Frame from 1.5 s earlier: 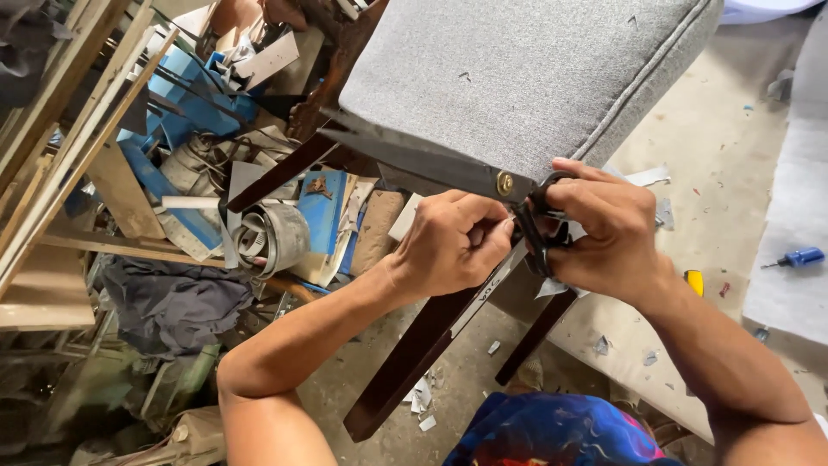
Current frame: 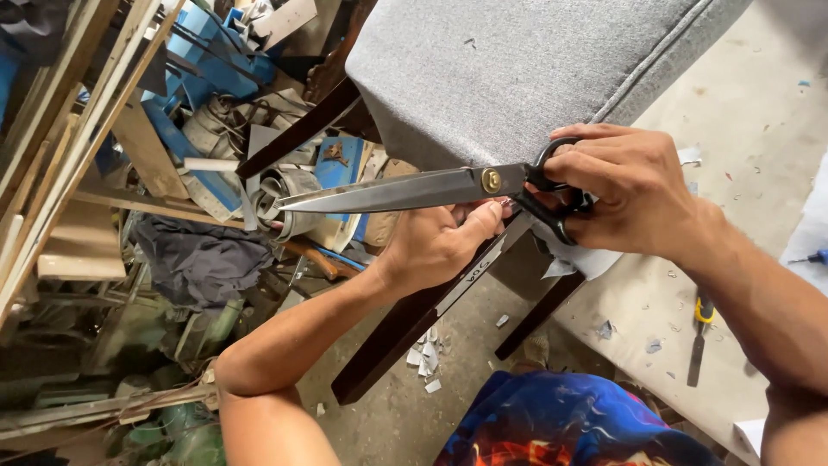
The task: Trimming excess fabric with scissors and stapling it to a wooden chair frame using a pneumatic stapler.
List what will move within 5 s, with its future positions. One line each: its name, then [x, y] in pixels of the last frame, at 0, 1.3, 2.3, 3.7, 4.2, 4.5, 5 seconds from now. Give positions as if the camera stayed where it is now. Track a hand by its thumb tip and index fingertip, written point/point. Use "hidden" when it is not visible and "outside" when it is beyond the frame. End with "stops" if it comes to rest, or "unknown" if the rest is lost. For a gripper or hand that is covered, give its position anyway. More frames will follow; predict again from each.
large black tailor's scissors: [474, 184] [595, 325] [576, 297] [723, 337] [724, 350] [717, 347] [727, 311]
left hand: [503, 205]/[512, 214] [515, 222]/[502, 234] [518, 223]/[507, 234] [527, 222]/[509, 192] [488, 210]/[491, 212] [489, 209]/[492, 204] [517, 180]/[485, 185]
right hand: [549, 190]/[554, 183] [678, 429]/[627, 402] [617, 405]/[626, 369] [679, 342]/[688, 370] [675, 354]/[688, 390] [665, 356]/[683, 386] [679, 333]/[685, 338]

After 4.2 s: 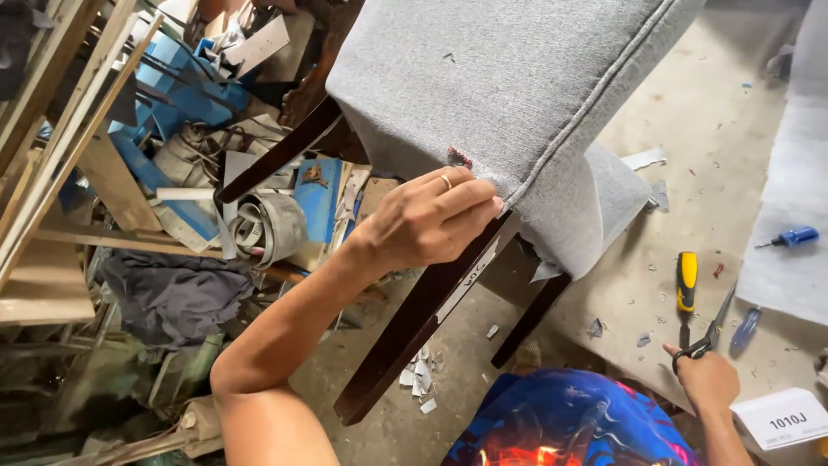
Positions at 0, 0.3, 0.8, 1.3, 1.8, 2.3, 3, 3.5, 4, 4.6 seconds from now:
large black tailor's scissors: [712, 335] [704, 333] [713, 295] [683, 270] [625, 312] [568, 385] [496, 318] [489, 312] [491, 302] [566, 401]
left hand: [494, 204]/[497, 206] [494, 203]/[498, 198] [522, 171]/[489, 179] [533, 191]/[508, 177] [495, 171]/[482, 157] [527, 164]/[482, 185] [525, 169]/[509, 178] [527, 170]/[510, 180] [531, 172]/[517, 182] [521, 163]/[510, 182]
right hand: [667, 343]/[683, 378] [658, 347]/[677, 375] [671, 321]/[677, 326] [642, 329]/[655, 328] [594, 385]/[601, 378] outside/[547, 446] [516, 423]/[482, 400] [494, 412]/[466, 392] [490, 401]/[462, 384] outside/[509, 434]

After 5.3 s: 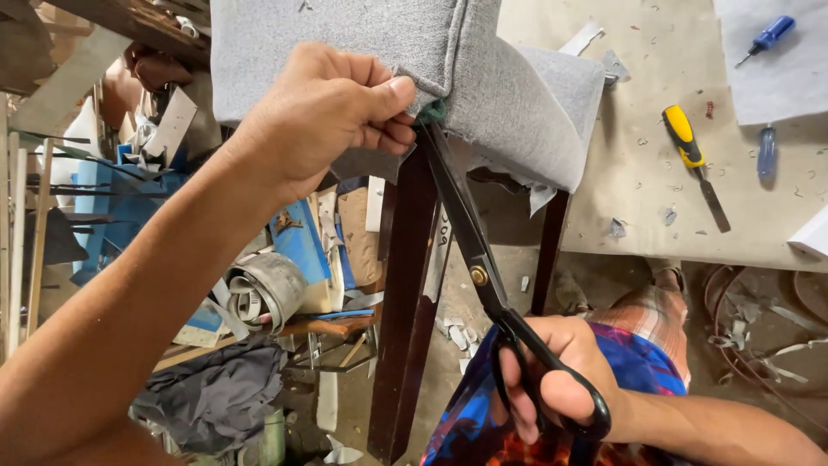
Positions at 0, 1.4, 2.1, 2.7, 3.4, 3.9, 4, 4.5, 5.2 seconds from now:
large black tailor's scissors: [484, 277] [479, 269] [559, 255] [542, 225] [581, 246] [558, 217] [551, 213] [534, 193] [544, 161]
left hand: [415, 84]/[399, 113] [426, 113]/[412, 133] [408, 111]/[380, 135] [400, 104]/[381, 129] [399, 105]/[386, 113] [400, 102]/[378, 116] [401, 103]/[377, 117] [397, 95]/[363, 109] [400, 105]/[363, 122]
right hand: [558, 388]/[515, 381] [513, 398]/[507, 378] [628, 395]/[589, 345] [676, 286]/[625, 316] [648, 337]/[652, 334] [689, 265]/[650, 295] [686, 265]/[643, 295] [651, 259]/[622, 264] [651, 194]/[644, 211]

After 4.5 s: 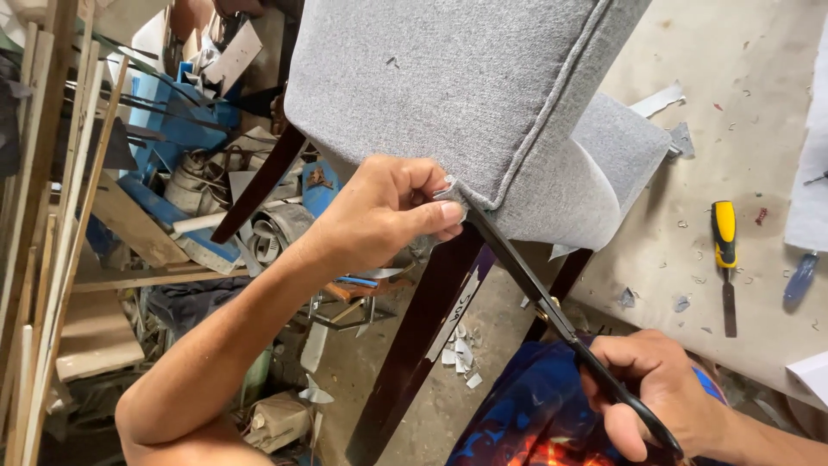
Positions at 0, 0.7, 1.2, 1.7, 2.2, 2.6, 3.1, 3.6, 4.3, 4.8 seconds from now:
large black tailor's scissors: [554, 315] [572, 300] [591, 300] [557, 282] [556, 277] [541, 249] [555, 249] outside [792, 252] [750, 314]
left hand: [460, 210]/[428, 216] [460, 216]/[425, 223] [459, 218]/[419, 227] [457, 218]/[422, 230] [455, 218]/[421, 235] [457, 214]/[425, 237] [455, 219]/[442, 224] [462, 237]/[424, 189] [436, 264]/[447, 267] [426, 282]/[451, 265]
right hand: [628, 435]/[608, 399] [644, 396]/[642, 372] [625, 377]/[636, 369] [609, 357]/[603, 353] [597, 344]/[607, 350] [615, 298]/[594, 320] [616, 337]/[633, 299] outside [732, 273]/[755, 283] [594, 282]/[609, 255]

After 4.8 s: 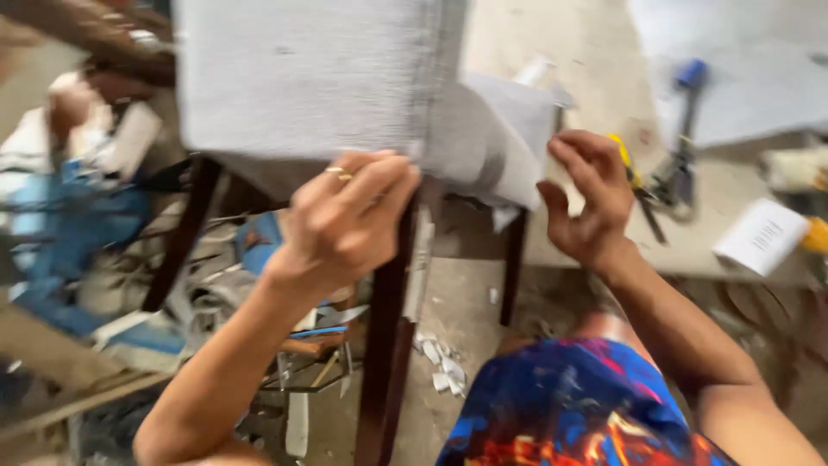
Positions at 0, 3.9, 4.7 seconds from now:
orange pneumatic stapler wrapped in white padding: [802, 189] [404, 241] [444, 225]
left hand: [394, 193]/[414, 180] [371, 266]/[375, 187] [363, 242]/[387, 173]
right hand: [549, 189]/[553, 160] [501, 221]/[546, 152] [500, 325]/[535, 286]

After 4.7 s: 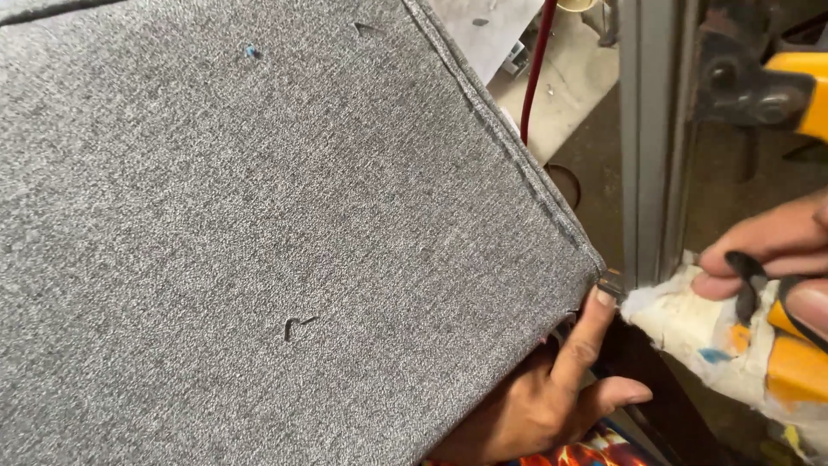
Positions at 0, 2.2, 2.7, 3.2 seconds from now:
orange pneumatic stapler wrapped in white padding: [731, 272] [752, 291] [746, 293] [763, 290]
left hand: [652, 386]/[604, 294] [634, 373]/[597, 288] [637, 378]/[597, 297] [640, 383]/[597, 303]
right hand: [791, 295]/[735, 245] [799, 305]/[779, 301] [789, 309]/[752, 299] outside/[770, 298]

